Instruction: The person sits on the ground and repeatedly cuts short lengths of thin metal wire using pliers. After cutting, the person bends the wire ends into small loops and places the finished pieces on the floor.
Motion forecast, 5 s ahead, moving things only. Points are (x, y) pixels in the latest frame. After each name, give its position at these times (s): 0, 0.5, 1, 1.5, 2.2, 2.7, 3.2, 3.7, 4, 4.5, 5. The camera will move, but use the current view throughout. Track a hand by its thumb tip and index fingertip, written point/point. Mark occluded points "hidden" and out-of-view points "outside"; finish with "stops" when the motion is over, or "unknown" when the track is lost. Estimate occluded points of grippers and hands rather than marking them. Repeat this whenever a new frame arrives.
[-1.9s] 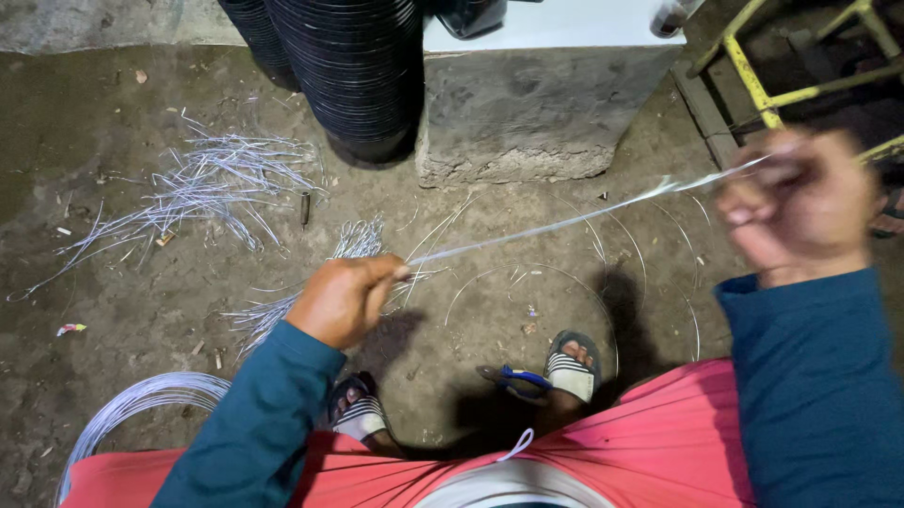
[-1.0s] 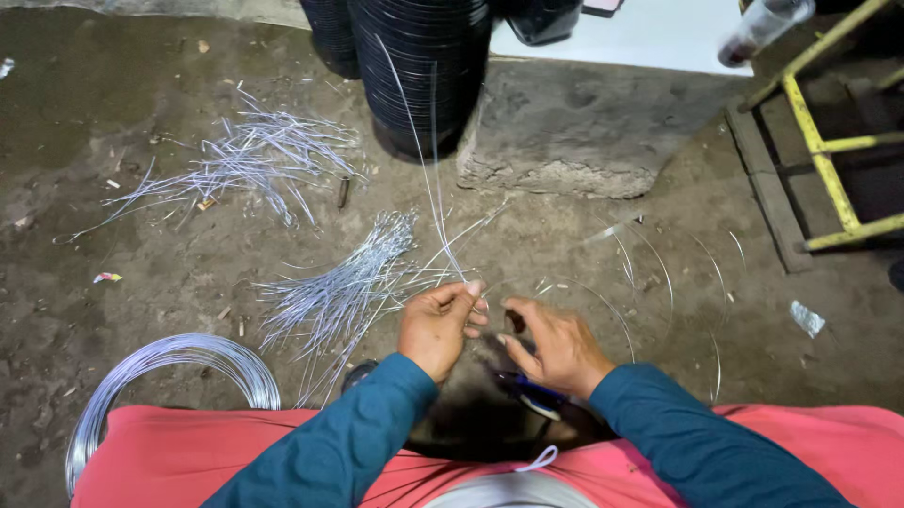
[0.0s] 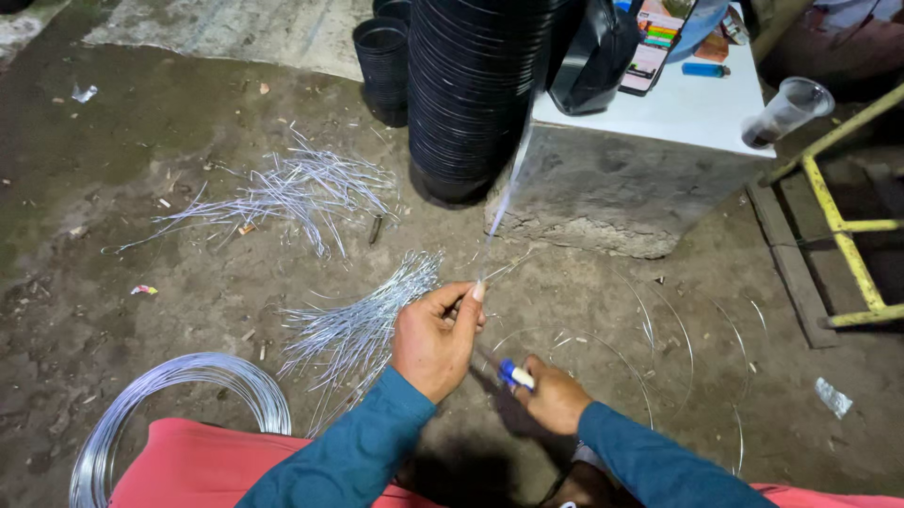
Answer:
blue and cream handled pliers: (511, 373) (540, 353) (549, 360) stops
bunch of thin wire strands: (506, 200) (611, 240) (640, 267) (641, 267) (615, 262) (604, 264) (603, 270) (610, 265) (594, 269) stops
left hand: (479, 295)/(483, 294) (501, 311)/(499, 312) (522, 327)/(520, 325) (528, 330)/(528, 328) (514, 320)/(515, 334) (511, 314)/(512, 327) (512, 316)/(515, 326) (523, 330)/(520, 308) (511, 336)/(513, 310) (518, 329)/(511, 321) (519, 326)/(515, 316)
right hand: (515, 392)/(524, 381) (546, 384)/(519, 385) (551, 381)/(536, 398) (551, 385)/(550, 405) (552, 386)/(549, 375) (548, 389)/(545, 365) (550, 386)/(551, 367) (552, 383)/(560, 371) (548, 386)/(549, 372) (549, 387)/(546, 358) (548, 389)/(548, 370)

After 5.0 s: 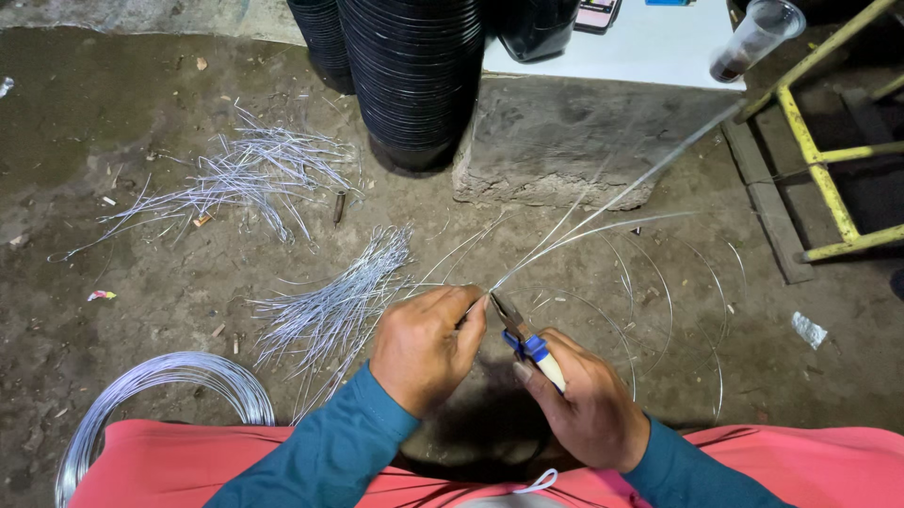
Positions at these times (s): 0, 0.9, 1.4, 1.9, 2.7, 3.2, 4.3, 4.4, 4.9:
bunch of thin wire strands: (565, 236) (576, 230) (562, 221) (557, 216) (544, 211) (507, 267) (508, 274) stops

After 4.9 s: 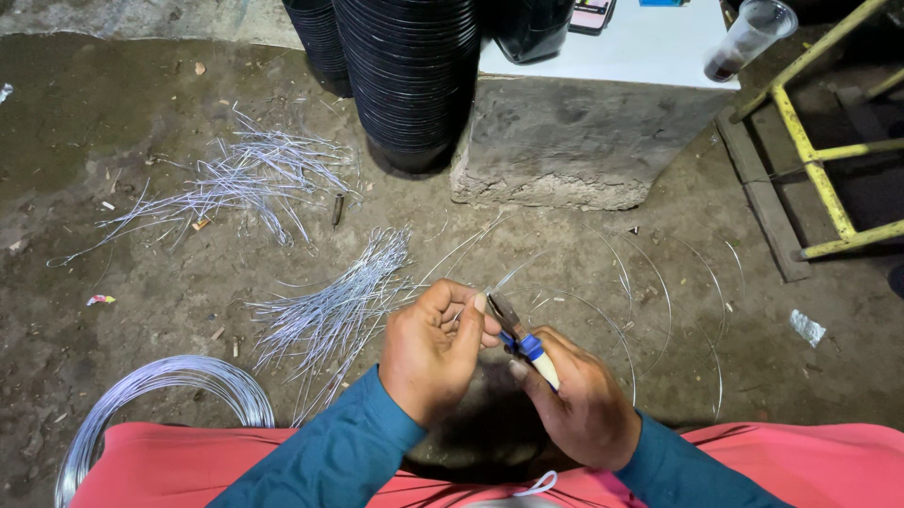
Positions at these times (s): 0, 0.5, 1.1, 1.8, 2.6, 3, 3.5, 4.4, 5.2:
blue and cream handled pliers: (521, 339) (524, 339) (528, 342) (554, 331) (534, 337) stops
bunch of thin wire strands: (508, 277) (578, 239) (578, 238) (570, 229) (586, 235) (593, 237) (593, 237) (583, 227) (575, 230)
right hand: (518, 369)/(520, 349) (518, 372)/(517, 349) (525, 372)/(525, 355) (542, 344)/(547, 328) (530, 358)/(528, 334) (522, 362)/(522, 337) (519, 366)/(518, 339) (526, 361)/(526, 328) (523, 364)/(522, 342)

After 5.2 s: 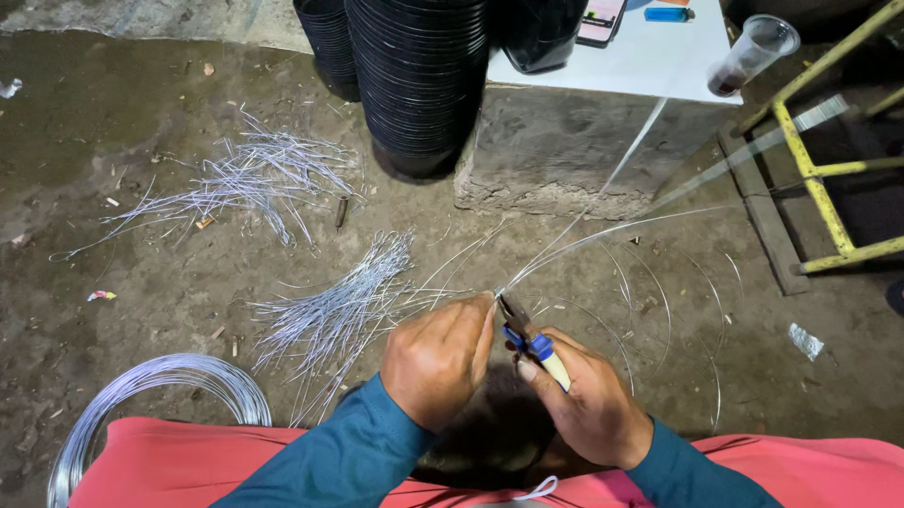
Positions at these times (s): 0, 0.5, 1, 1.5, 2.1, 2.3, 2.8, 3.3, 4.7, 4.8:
blue and cream handled pliers: (530, 341) (532, 342) (531, 339) (566, 309) (571, 306) (564, 316) (540, 363) (519, 386) (533, 322) (533, 321)
bunch of thin wire strands: (579, 237) (575, 233) (552, 228) (533, 218) (481, 228) (448, 236) (427, 282) (369, 249) (488, 287) (488, 286)
left hand: (487, 317)/(486, 302) (490, 312)/(489, 303) (486, 307)/(492, 298) (511, 326)/(522, 318) (516, 334)/(530, 322) (504, 325)/(518, 320) (381, 227)/(395, 218) (352, 221)/(366, 209) (487, 296)/(489, 294) (488, 297)/(491, 297)
right hand: (524, 369)/(523, 347) (523, 369)/(527, 340) (527, 361)/(528, 336) (526, 351)/(557, 359) (535, 353)/(551, 345) (532, 363)/(567, 367) (521, 407)/(516, 395) (506, 433)/(507, 424) (533, 345)/(547, 336) (533, 347)/(547, 337)

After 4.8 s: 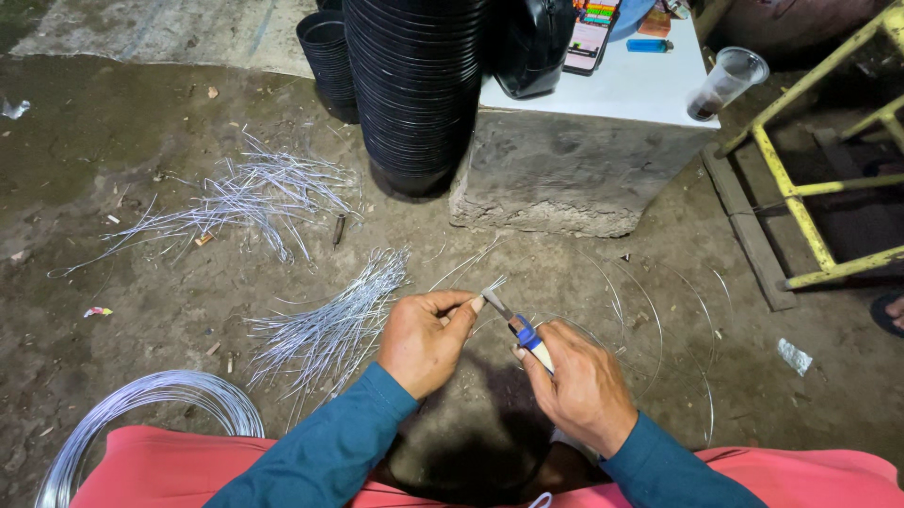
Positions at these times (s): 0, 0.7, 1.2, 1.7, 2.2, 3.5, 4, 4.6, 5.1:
blue and cream handled pliers: (520, 329) (554, 380) (529, 386) (525, 424) (521, 456) stops
bunch of thin wire strands: (477, 296) (498, 345) hidden hidden hidden hidden hidden hidden hidden
bunch of thin wire strands: hidden hidden hidden hidden hidden (490, 255) (529, 256) (535, 267) (537, 277)
left hand: (478, 307)/(481, 307) (500, 350)/(492, 362) (360, 273)/(365, 267) (326, 255)/(314, 251) (382, 325)/(391, 308) (481, 244)/(476, 230) (526, 262)/(525, 251) (526, 269)/(534, 277) (529, 301)/(526, 272)
right hand: (522, 354)/(535, 345) (543, 416)/(568, 418) (539, 405)/(549, 394) (529, 442)/(527, 435) (518, 371)/(505, 349) (518, 269)/(525, 259) (539, 262)/(546, 241) (552, 258)/(551, 258) (551, 258)/(559, 258)

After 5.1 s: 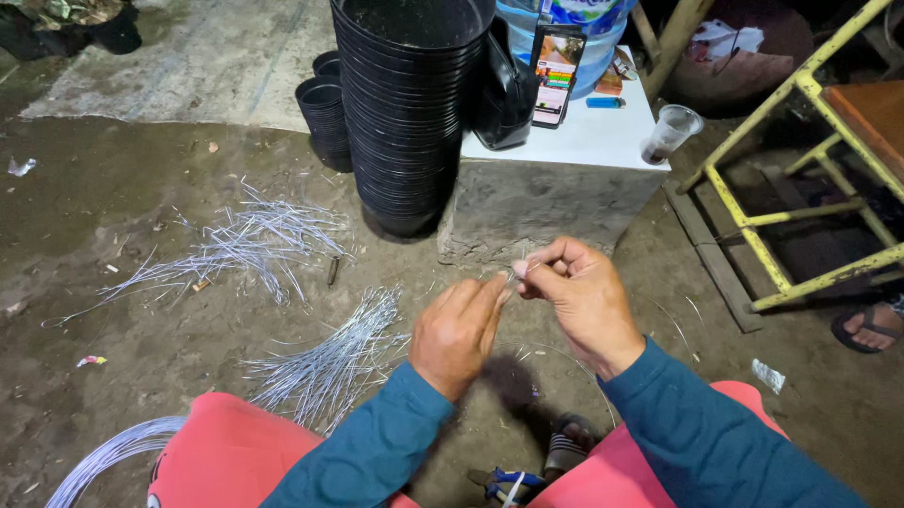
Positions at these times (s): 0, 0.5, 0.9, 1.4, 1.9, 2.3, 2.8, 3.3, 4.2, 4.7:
bunch of thin wire strands: (511, 279) (505, 294) (502, 304) (537, 274) (538, 279) (539, 283) (541, 284) (542, 282) (507, 290) (507, 302)
left hand: (505, 297)/(502, 273) (499, 303)/(516, 307) (498, 307)/(520, 312) (501, 317)/(525, 323) (503, 323)/(526, 329) (503, 328)/(525, 335) (500, 334)/(524, 339) (495, 337)/(512, 349) (494, 319)/(491, 288) (504, 319)/(501, 303)
right hand: (523, 265)/(530, 265) (517, 280)/(511, 270) (535, 258)/(523, 261) (594, 206)/(594, 201) (586, 208)/(602, 184) (590, 208)/(595, 191) (592, 208)/(595, 192) (587, 211)/(590, 189) (528, 273)/(523, 275) (520, 303)/(515, 306)

